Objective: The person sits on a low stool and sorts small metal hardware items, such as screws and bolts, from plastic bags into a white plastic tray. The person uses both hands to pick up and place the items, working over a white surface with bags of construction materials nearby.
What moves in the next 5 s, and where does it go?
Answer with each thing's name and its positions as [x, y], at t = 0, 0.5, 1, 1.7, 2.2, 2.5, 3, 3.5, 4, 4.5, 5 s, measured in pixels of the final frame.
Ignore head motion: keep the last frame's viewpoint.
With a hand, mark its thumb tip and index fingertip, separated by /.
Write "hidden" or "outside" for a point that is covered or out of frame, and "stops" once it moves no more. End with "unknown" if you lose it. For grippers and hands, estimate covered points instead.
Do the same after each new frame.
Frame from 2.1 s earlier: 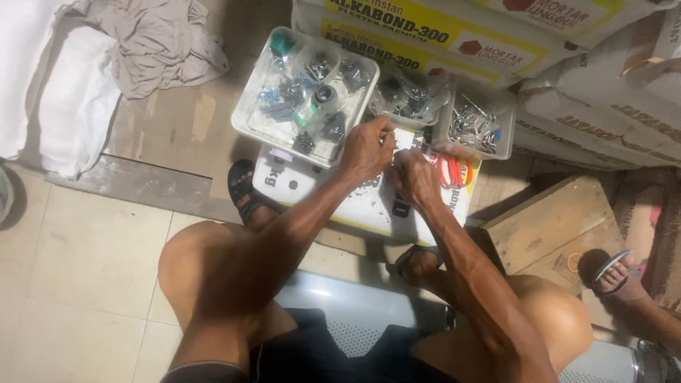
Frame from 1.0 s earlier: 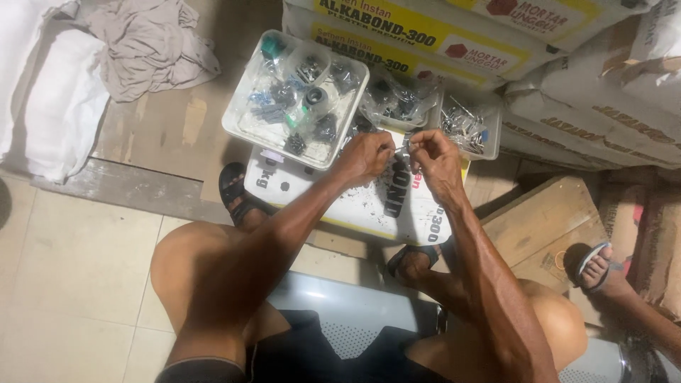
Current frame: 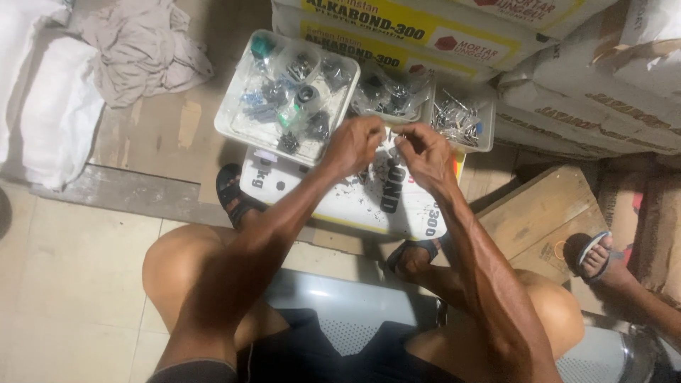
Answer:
small metal hardware piece: hidden hidden hidden hidden [421, 145] [409, 143] [405, 153] [411, 142] [410, 150] hidden hidden
left hand: [376, 138]/[379, 146] [388, 146]/[388, 148] [389, 145]/[387, 150] [399, 133]/[397, 129] [391, 140]/[392, 145] [407, 131]/[406, 130] [398, 157]/[395, 157] [406, 154]/[406, 152] [400, 146]/[399, 149] [395, 146]/[388, 146] [387, 145]/[385, 150]
right hand: [400, 141]/[394, 131] [389, 154]/[394, 141] [412, 167]/[414, 164] [365, 184]/[372, 179] [427, 153]/[430, 149] [407, 152]/[409, 146] [395, 163]/[404, 156] [415, 148]/[409, 145] [420, 150]/[417, 149] [415, 179]/[415, 167] [427, 166]/[422, 165]

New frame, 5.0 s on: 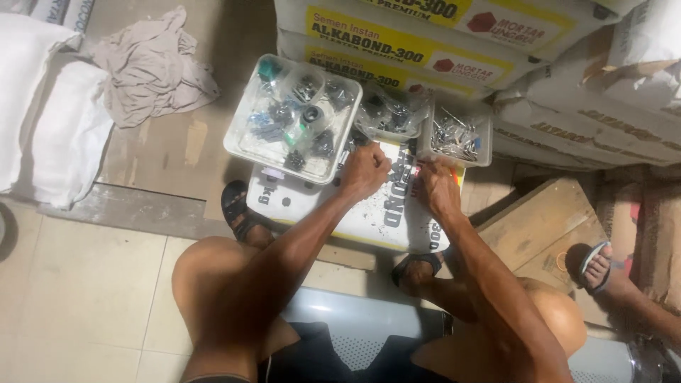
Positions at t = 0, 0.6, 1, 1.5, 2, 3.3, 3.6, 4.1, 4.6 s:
small metal hardware piece: hidden [422, 169] [417, 160] [408, 171] [406, 170] hidden hidden hidden hidden
left hand: [388, 162]/[386, 166] [405, 172]/[412, 155] [395, 164]/[393, 167] [398, 173]/[398, 177] [399, 165]/[397, 168] [383, 132]/[386, 133] [385, 140]/[389, 140] [378, 141]/[383, 141] [390, 159]/[392, 160]
right hand: [427, 181]/[422, 180] [431, 168]/[424, 160] [422, 167]/[419, 155] [410, 174]/[406, 168] [410, 177]/[408, 170] [375, 176]/[375, 175] [381, 181]/[381, 180] [378, 184]/[379, 188] [394, 172]/[392, 172]

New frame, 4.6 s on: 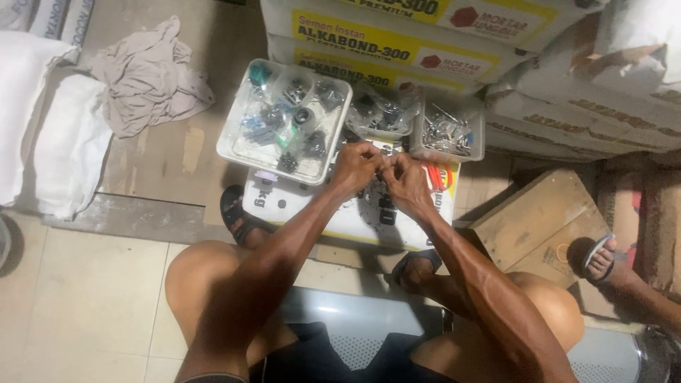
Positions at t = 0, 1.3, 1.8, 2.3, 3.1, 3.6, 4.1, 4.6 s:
left hand: [380, 156]/[382, 158] [384, 173]/[384, 176] [381, 172]/[378, 165] [374, 137]/[379, 138] [363, 143]/[366, 143] [359, 147]/[365, 140] [366, 156]/[370, 150] [379, 152]/[384, 155]
right hand: [385, 169]/[383, 170] [395, 178]/[394, 175] [405, 191]/[403, 186] [408, 173]/[413, 174] [361, 170]/[364, 168] [352, 192]/[353, 192] [361, 188]/[365, 171] [401, 158]/[400, 149]

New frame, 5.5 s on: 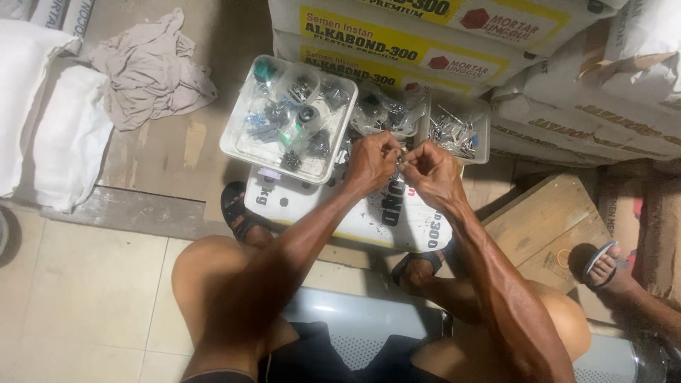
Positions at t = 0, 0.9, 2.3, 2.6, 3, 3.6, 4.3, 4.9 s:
small metal hardware piece: hidden hidden hidden hidden hidden [385, 149] [406, 155] [406, 166]
left hand: [396, 153]/[400, 151] [378, 114]/[386, 106] [382, 152]/[386, 155] [383, 132]/[388, 130] [375, 128]/[381, 125] [378, 151]/[386, 149] [397, 158]/[400, 161] [396, 155]/[398, 161]
right hand: [406, 168]/[407, 161] [380, 177]/[377, 169] [414, 165]/[414, 161] [415, 191]/[412, 175] [384, 184]/[384, 160] [394, 160]/[386, 148] [414, 160]/[411, 152] [404, 175]/[406, 170]

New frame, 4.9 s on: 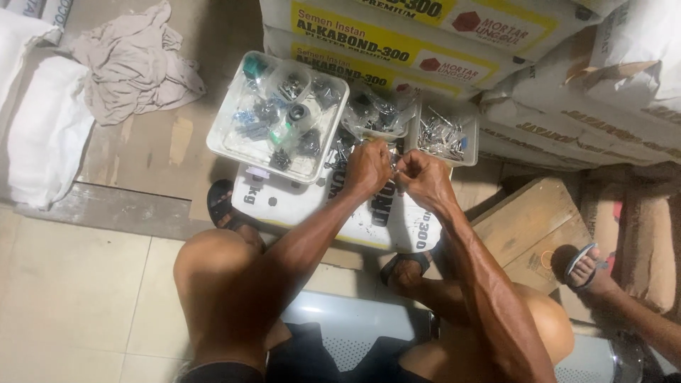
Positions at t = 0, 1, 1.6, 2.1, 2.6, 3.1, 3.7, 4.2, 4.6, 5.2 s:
small metal hardware piece: hidden hidden [369, 149] [395, 158] [400, 151] [399, 170] hidden hidden hidden hidden
left hand: [385, 156]/[387, 161] [373, 130]/[379, 126] [366, 151]/[374, 147] [386, 164]/[379, 172] [401, 150]/[398, 150] [376, 157]/[377, 157] [372, 134]/[378, 134] [365, 143]/[370, 143] [388, 154]/[391, 153] [386, 155]/[389, 155]
right hand: [393, 176]/[395, 171] [350, 176]/[355, 173] [374, 159]/[369, 150] [397, 163]/[396, 153] [396, 158]/[403, 153] [395, 178]/[395, 170] [364, 178]/[370, 174] [354, 149]/[360, 161] [393, 159]/[392, 151] [390, 161]/[393, 159]

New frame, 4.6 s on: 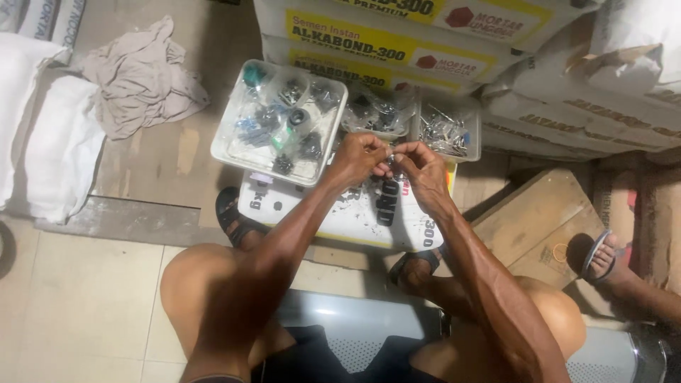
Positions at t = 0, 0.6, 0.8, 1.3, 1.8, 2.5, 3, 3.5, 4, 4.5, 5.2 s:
small metal hardware piece: hidden hidden hidden hidden hidden hidden hidden hidden [409, 163] [398, 154] [386, 165]
left hand: [387, 152]/[390, 151] [386, 152]/[390, 153] [389, 158]/[389, 168] [394, 158]/[396, 169] [391, 160]/[389, 163] [368, 158]/[369, 158] [363, 125]/[369, 125] [360, 137]/[364, 139] [387, 161]/[392, 144] [377, 164]/[378, 169] [373, 173]/[372, 177]
right hand: [392, 156]/[392, 148] [391, 159]/[394, 156] [393, 163]/[400, 164] [400, 166]/[404, 162] [397, 173]/[402, 168] [406, 193]/[408, 173] [355, 174]/[359, 171] [351, 176]/[360, 173] [414, 170]/[410, 159] [407, 162]/[401, 148] [391, 169]/[386, 165]

